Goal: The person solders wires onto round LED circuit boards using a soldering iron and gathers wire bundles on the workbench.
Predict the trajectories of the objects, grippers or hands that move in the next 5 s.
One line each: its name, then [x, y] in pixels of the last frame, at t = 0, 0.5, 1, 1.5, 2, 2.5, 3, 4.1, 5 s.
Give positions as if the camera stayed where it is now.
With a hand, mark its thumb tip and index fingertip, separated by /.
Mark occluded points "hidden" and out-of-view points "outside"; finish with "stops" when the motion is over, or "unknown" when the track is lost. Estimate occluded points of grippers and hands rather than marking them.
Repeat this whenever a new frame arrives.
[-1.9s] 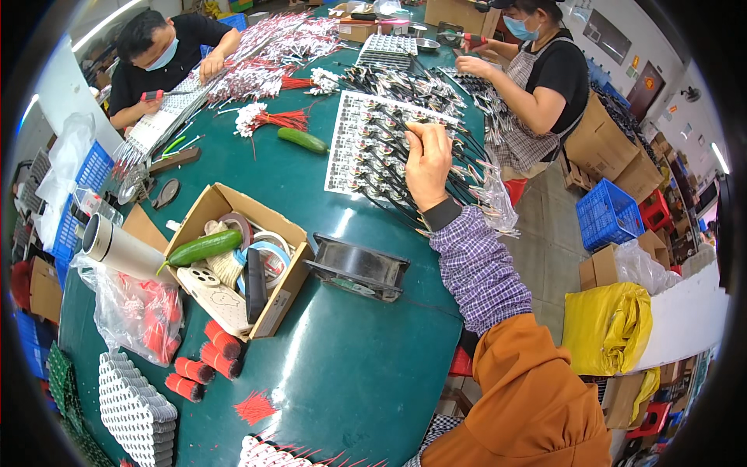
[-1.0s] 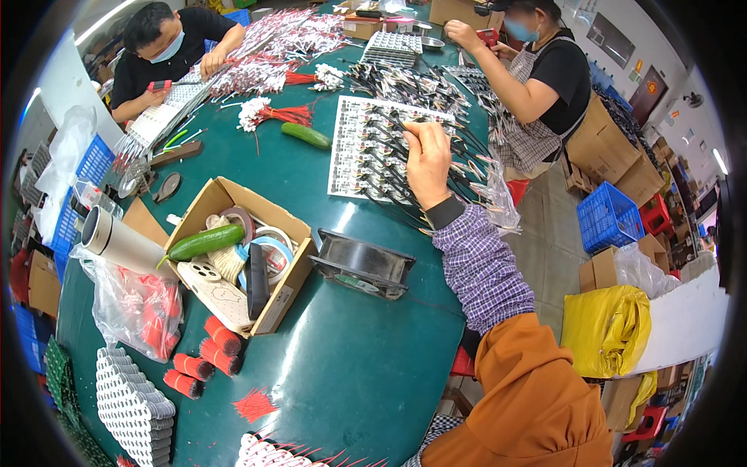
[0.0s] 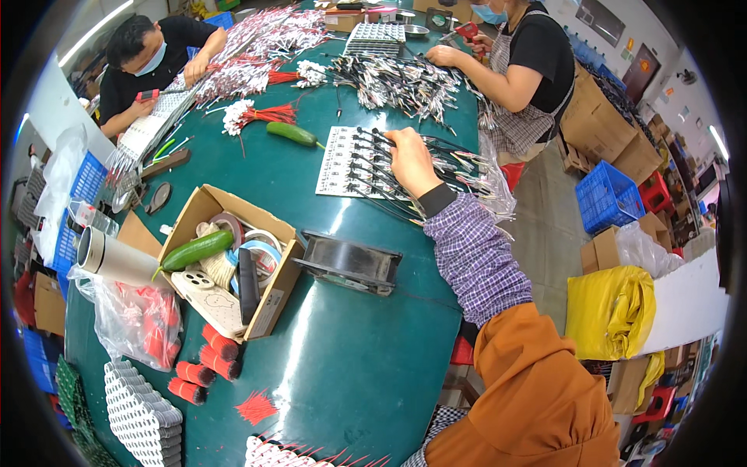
loose pile of short red wires: [256, 407] [256, 407] [256, 407] [256, 407] [256, 407] [249, 404] [254, 409] hidden [218, 364]
right hand: [391, 148]/[387, 136] [418, 146]/[414, 139] [413, 148]/[407, 144] [400, 197]/[389, 183] [260, 393]/[249, 392] [250, 389]/[249, 388] [252, 396]/[247, 389] [254, 402]/[250, 396] [242, 400]/[238, 396]

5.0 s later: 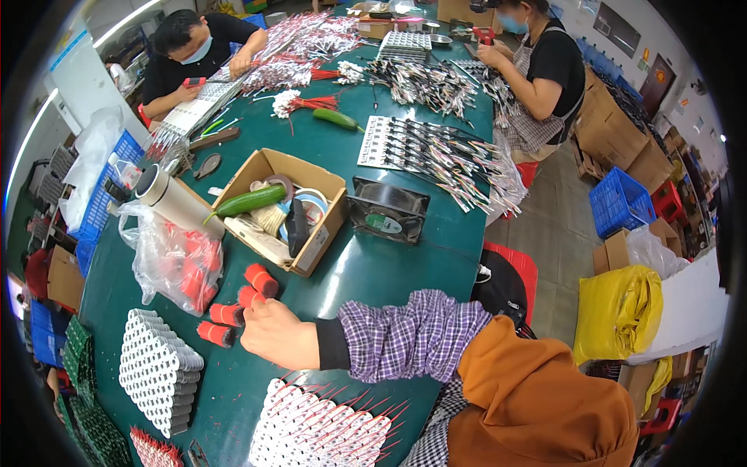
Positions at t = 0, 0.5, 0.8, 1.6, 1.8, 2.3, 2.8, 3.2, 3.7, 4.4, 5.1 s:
loose pile of short red wires: [254, 304] hidden hidden [266, 309] [271, 306] [264, 304] [289, 348] stops
right hand: [270, 344]/[268, 340] [266, 344]/[261, 340] [270, 342]/[263, 337] [280, 339]/[277, 331] [286, 335]/[282, 326] [272, 320]/[269, 314] [262, 388]/[260, 387] [279, 415]/[270, 419] [287, 416]/[272, 417] [287, 417]/[274, 417] [283, 421]/[273, 420]

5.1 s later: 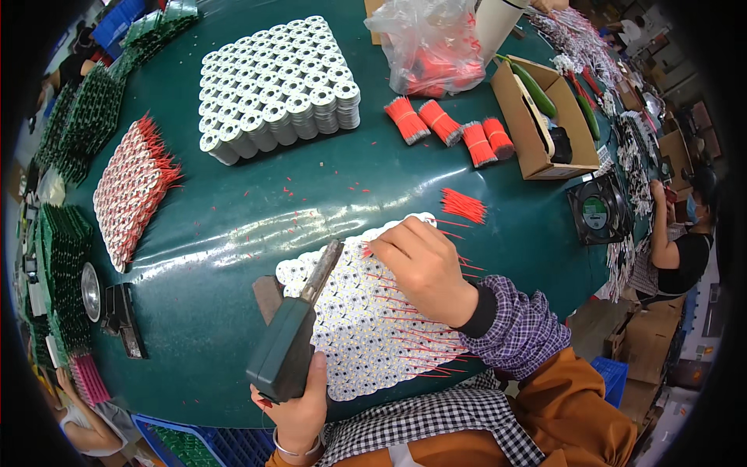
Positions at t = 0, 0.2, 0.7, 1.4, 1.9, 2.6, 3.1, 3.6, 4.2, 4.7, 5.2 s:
dark green soldering gun: [287, 341] [294, 340] [300, 340] [271, 283] [251, 349] [304, 358] [311, 356] [277, 366] [273, 348] [286, 340] [263, 356]
small bunch of short red wires: [369, 251] [364, 259] [362, 260] hidden hidden [375, 274] [375, 272] [387, 275] [348, 256] stops
left hand: [311, 358]/[293, 342] [319, 361]/[302, 346] [325, 360]/[306, 352] [285, 353]/[290, 369] [295, 363]/[283, 360] [328, 375]/[309, 362] [335, 375]/[315, 360] [311, 378]/[282, 357] [300, 366]/[275, 349] [314, 360]/[293, 347] [298, 368]/[269, 351]
right hand: [386, 260]/[380, 249] [386, 269]/[375, 254] [382, 271]/[377, 260] [350, 270]/[362, 270] [376, 289]/[378, 283] [397, 281]/[386, 270] [396, 281]/[387, 268] [408, 281]/[399, 269] [368, 259]/[357, 252] stops

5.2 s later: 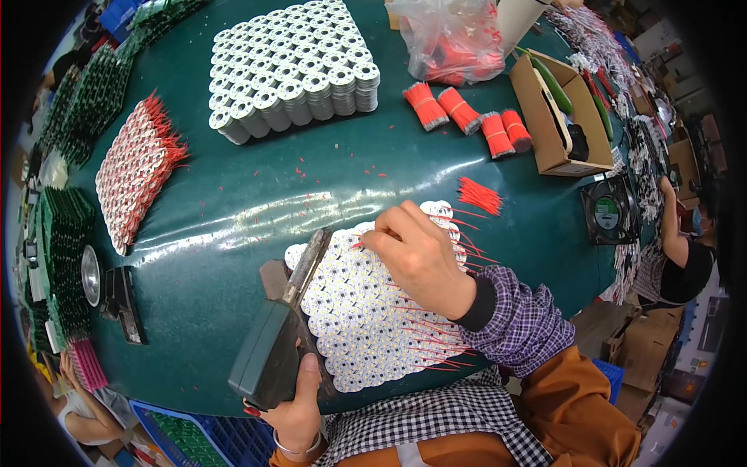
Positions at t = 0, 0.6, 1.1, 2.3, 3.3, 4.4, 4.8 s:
dark green soldering gun: [268, 344] [262, 309] [271, 277] [294, 329] [280, 346] [281, 353] [292, 341]
left hand: [304, 358]/[275, 339] [291, 346]/[287, 356] [284, 343]/[287, 364] [324, 349]/[297, 336] [309, 362]/[282, 343] [309, 367]/[290, 355] [319, 360]/[302, 349]
right hand: [383, 249]/[374, 240] [364, 256]/[368, 254] [353, 254]/[358, 254] [383, 253]/[372, 241] [376, 260]/[367, 250] [372, 257]/[366, 249] [375, 262]/[369, 253]

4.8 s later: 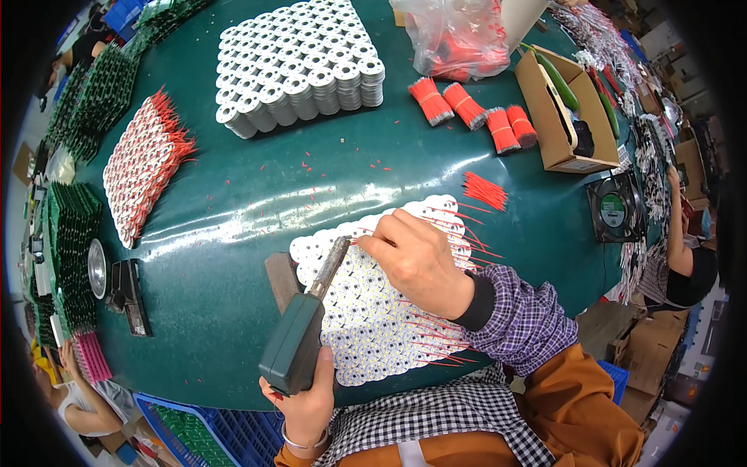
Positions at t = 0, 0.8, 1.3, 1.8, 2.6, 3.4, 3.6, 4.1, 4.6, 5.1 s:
dark green soldering gun: [295, 334] [282, 355] [303, 349] [307, 347] [299, 358] [289, 372] [292, 374] [309, 366] [308, 370] [289, 370]
small bunch of short red wires: [356, 242] [358, 243] [369, 256] [369, 257] [367, 260] [367, 261] [376, 271] [381, 275] [380, 275] hidden
left hand: [322, 353]/[306, 342] [314, 366]/[295, 352] [324, 366]/[309, 350] [337, 365]/[325, 359] [321, 373]/[303, 357] [317, 381]/[302, 372] [320, 384]/[302, 371] [330, 380]/[318, 368] [332, 383]/[320, 376] [326, 379]/[313, 371]
right hand: [379, 255]/[373, 246] [378, 253]/[374, 244] [392, 267]/[383, 260] [391, 267]/[386, 260] [388, 272]/[381, 264] [388, 270]/[384, 267] [398, 277]/[393, 274] [404, 282]/[402, 280] [403, 284]/[400, 280] [468, 220]/[469, 215]

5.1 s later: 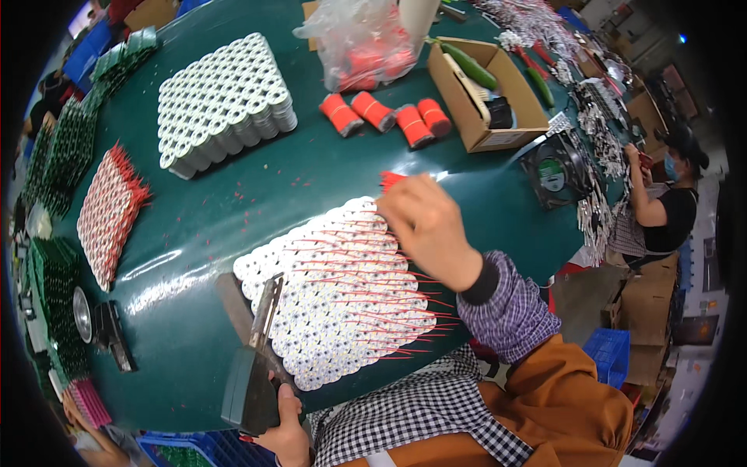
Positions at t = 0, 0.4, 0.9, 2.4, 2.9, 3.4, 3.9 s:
dark green soldering gun: [250, 379] [247, 366] [262, 370] [240, 391] [264, 381] [276, 380] [262, 395]
small bunch of short red wires: hidden hidden hidden [325, 271] [310, 290] stops
left hand: [284, 385]/[273, 379] [280, 381]/[264, 367] [291, 380]/[271, 375] [273, 398]/[247, 385] [290, 394]/[267, 379] [298, 392]/[282, 382] [293, 398]/[279, 390]
right hand: [388, 216]/[387, 211] [403, 187]/[401, 182] [404, 188]/[405, 183] [348, 270]/[339, 267] [330, 292]/[322, 289] stops

